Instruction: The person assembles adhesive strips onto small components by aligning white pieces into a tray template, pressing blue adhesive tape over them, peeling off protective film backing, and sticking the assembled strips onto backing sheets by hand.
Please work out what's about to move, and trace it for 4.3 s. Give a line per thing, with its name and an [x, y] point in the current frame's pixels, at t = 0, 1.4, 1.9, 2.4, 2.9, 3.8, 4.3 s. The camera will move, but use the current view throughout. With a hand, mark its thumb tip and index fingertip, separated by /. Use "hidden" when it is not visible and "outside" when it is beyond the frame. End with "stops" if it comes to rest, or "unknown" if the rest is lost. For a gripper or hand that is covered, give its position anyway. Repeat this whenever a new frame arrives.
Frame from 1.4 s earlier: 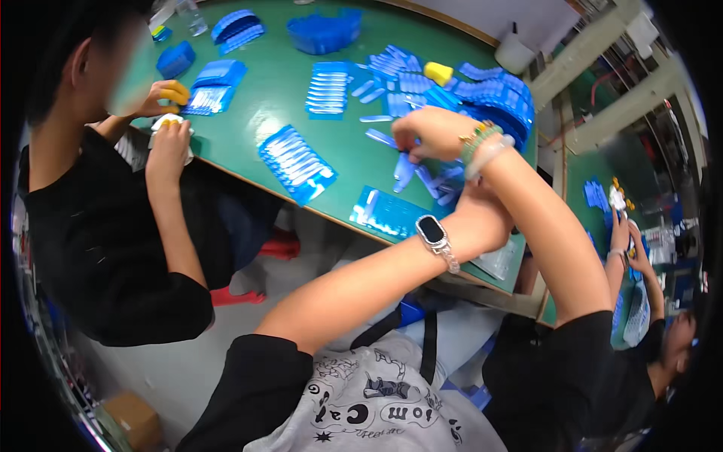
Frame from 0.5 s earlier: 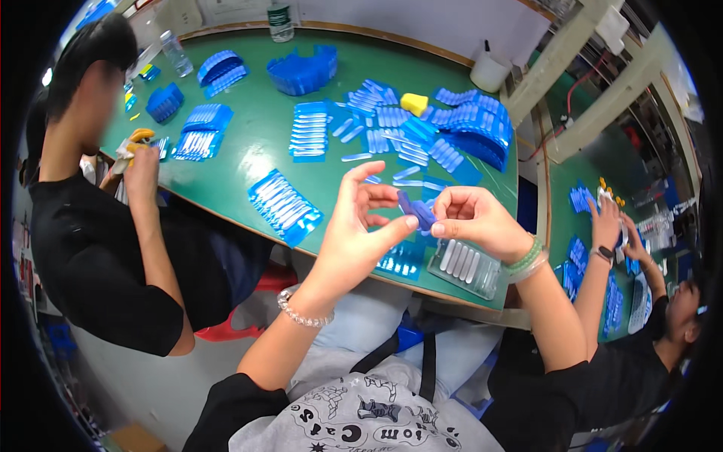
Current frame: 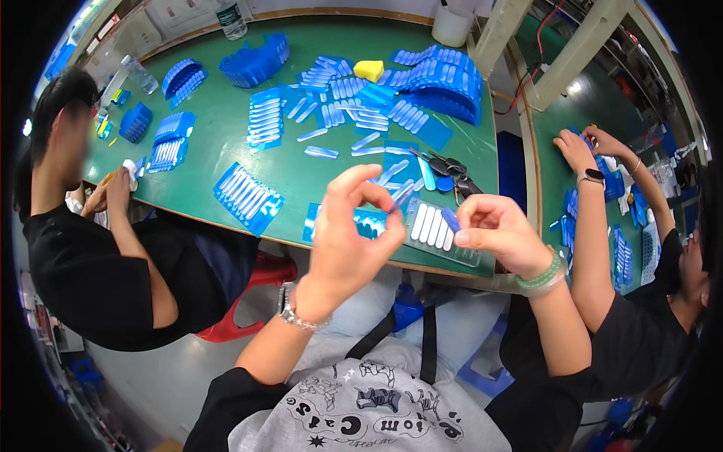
white oblong strip: [401, 194] [429, 184] [441, 234] [440, 239] [444, 255] [431, 258] [404, 202]
narrow blue film strip: hidden hidden [443, 233] [443, 236] [446, 251] [432, 258] [479, 215]
left hand: [398, 215]/[372, 158] [413, 245]/[432, 180] [439, 249]/[439, 214] [435, 253]/[429, 254] [431, 276]/[426, 266] [426, 265]/[421, 263] [394, 216]/[393, 212]
right hand: [456, 236]/[462, 232] [489, 204]/[482, 200] [457, 239]/[449, 209] [453, 248]/[457, 239] [454, 265]/[461, 251] [452, 274]/[448, 254] [495, 238]/[499, 225]

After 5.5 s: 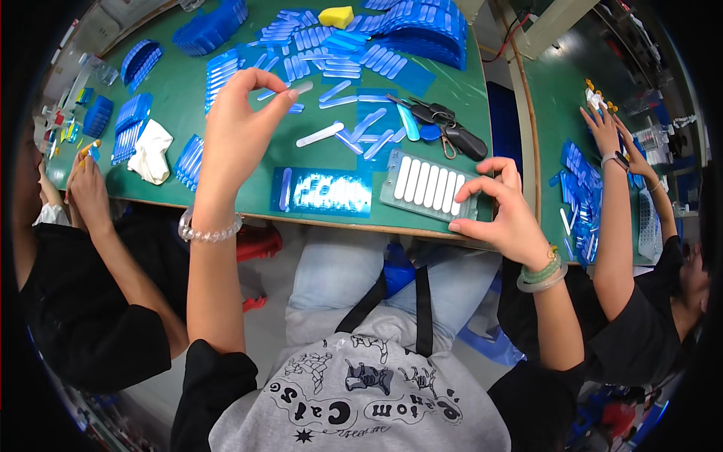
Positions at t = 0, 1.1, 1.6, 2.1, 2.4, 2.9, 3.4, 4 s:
translucent blue film sheet: [322, 192] [317, 226] [442, 184] [428, 164] [426, 159] [432, 163] stops
left hand: [289, 91]/[277, 93] [299, 265]/[275, 234] [391, 207]/[381, 138] [337, 183]/[366, 149] [363, 192]/[388, 169] [374, 187]/[388, 169] [376, 188]/[386, 175] [380, 186]/[383, 177]
right hand: [457, 224]/[464, 199] [349, 260]/[344, 231] [483, 210]/[495, 197] [475, 203]/[489, 187] [470, 197]/[485, 181] [473, 206]/[495, 173] [478, 190]/[480, 181] [483, 206]/[487, 192]

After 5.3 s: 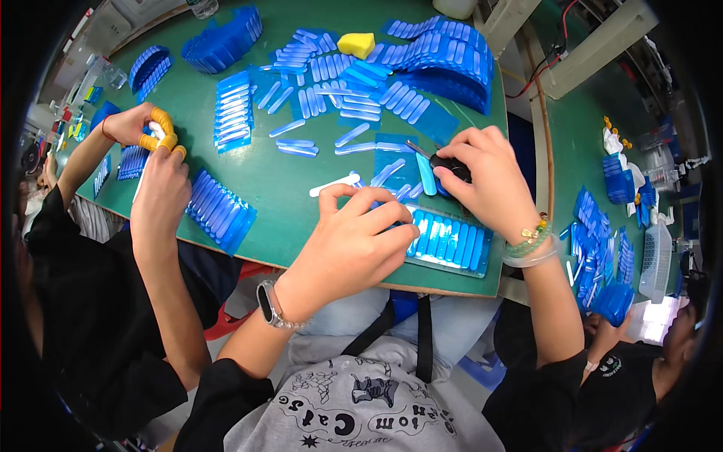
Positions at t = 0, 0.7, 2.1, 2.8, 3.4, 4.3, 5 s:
translucent blue film sheet: [445, 240] [443, 241] [437, 238] [430, 235] [444, 238] stops
teal stick-shaped pressing tool: [426, 173] [405, 183] [438, 213] [440, 240] [456, 214] [469, 236] [475, 227]
left hand: [402, 243]/[409, 237] [397, 242]/[405, 234] [396, 250]/[405, 244] [394, 250]/[412, 244] [400, 254]/[423, 248] [413, 258]/[434, 252] [418, 265]/[442, 254]
right hand: [444, 173]/[448, 156] [421, 197]/[421, 183] [439, 225]/[447, 217] [444, 233]/[453, 226] [458, 224]/[467, 220] [468, 236]/[476, 232] [480, 231]/[486, 227]

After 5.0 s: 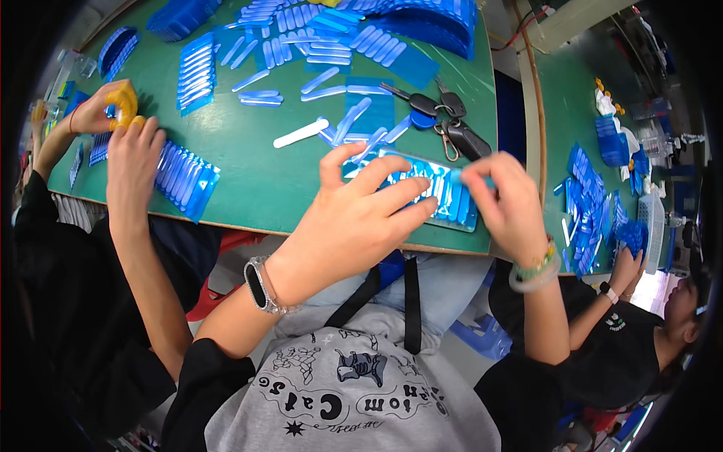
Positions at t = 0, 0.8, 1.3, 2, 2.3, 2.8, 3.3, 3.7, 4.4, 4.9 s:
translucent blue film sheet: [429, 190] [429, 189] [429, 188] [430, 187] [430, 189] [426, 186] [422, 200] [422, 196] [334, 131] [346, 221]
teal stick-shaped pressing tool: [462, 176] [475, 175] [465, 212] [477, 207] [481, 188] [467, 230] [509, 218] [495, 212] [457, 141] [448, 235]
left hand: [399, 220]/[426, 206] [408, 220]/[433, 207] [413, 222]/[434, 209] [415, 224]/[439, 213] [415, 224]/[439, 213] [406, 223]/[434, 209] [328, 225]/[349, 203] [367, 217]/[364, 194] [354, 156]/[346, 136] [304, 208]/[304, 185]
right hand: [468, 181]/[474, 176] [472, 183]/[480, 178] [467, 205]/[476, 203] [475, 208]/[483, 204] [476, 200]/[484, 198] [469, 230]/[478, 227] [494, 222]/[492, 210] [469, 207]/[482, 214] [451, 157]/[437, 145] [401, 233]/[412, 239]

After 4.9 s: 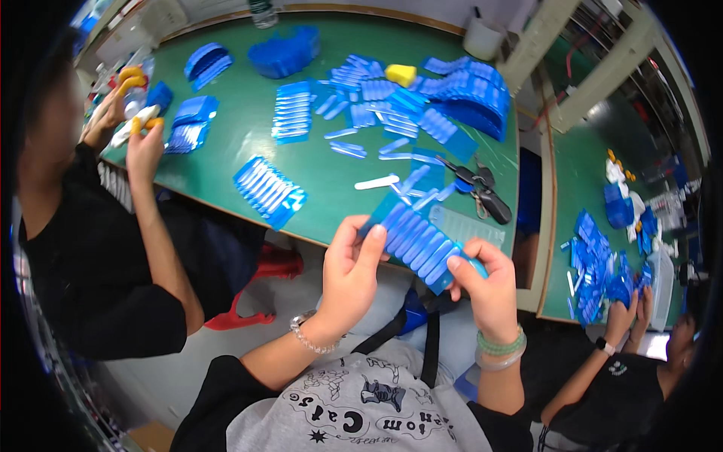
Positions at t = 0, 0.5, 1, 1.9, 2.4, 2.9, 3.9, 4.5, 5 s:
translucent blue film sheet: [416, 242] [279, 195] [275, 190] stops
teal stick-shaped pressing tool: [478, 268] [362, 234] [472, 255] [471, 271] [426, 266] [428, 246] [435, 292] [432, 323] [429, 314]
blue sheet with a row of strips: [293, 112] [293, 112] [293, 112] [298, 108] [373, 194] [388, 230] [399, 282] [403, 294] [400, 298]
left hand: [382, 233]/[381, 219] [258, 209]/[250, 206] [296, 161]/[291, 142] [298, 132]/[270, 96] [371, 224]/[359, 165] [381, 278]/[348, 209] [395, 305]/[392, 291] [401, 315]/[409, 307] [397, 305]/[410, 303]
right hand: [445, 263]/[452, 270] [337, 243]/[342, 234] [460, 271]/[450, 260] [463, 282]/[454, 279] [413, 273]/[410, 258] [398, 258]/[414, 221] [404, 305]/[421, 272] [410, 314]/[409, 315] [410, 308]/[413, 316]

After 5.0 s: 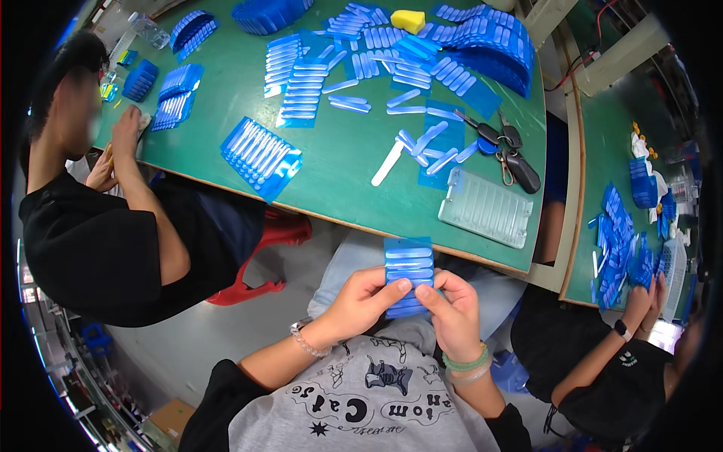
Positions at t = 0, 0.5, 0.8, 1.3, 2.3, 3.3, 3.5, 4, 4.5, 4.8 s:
teal stick-shaped pressing tool: [442, 294] [432, 280] [406, 259] [346, 236] [439, 266] [415, 150] [410, 128] [395, 112] [381, 98] [394, 97]
white oblong strip: [387, 164] [387, 164] [387, 164] [387, 164] [387, 164] [385, 163] [398, 119] [391, 96] [385, 77] [385, 77]
blue sheet with a row of strips: [409, 276] [400, 278] [382, 280] [332, 261] [270, 138] [256, 158] stops
blue sheet with a row of strips: [302, 94] [302, 94] [302, 94] [302, 94] [302, 94] [344, 154] [347, 165] stops
blue-covered oblong strip: hidden hidden hidden hidden hidden [350, 136] [350, 136] [350, 136] [338, 147] hidden
left hand: [406, 283]/[420, 280] [400, 286]/[415, 280] [384, 276]/[378, 283] [332, 262]/[322, 273] [293, 150]/[278, 124] [371, 242]/[358, 204] [361, 244]/[364, 213] [349, 245]/[352, 217] [348, 237]/[350, 203] [349, 234]/[344, 180]
right hand: [420, 287]/[424, 297] [409, 278]/[417, 287] [393, 283]/[397, 282] [338, 261]/[346, 263] [427, 287]/[422, 272] [394, 213]/[387, 185] [391, 171]/[387, 146] [384, 113]/[394, 113] [374, 132]/[386, 114] [393, 147]/[395, 118]

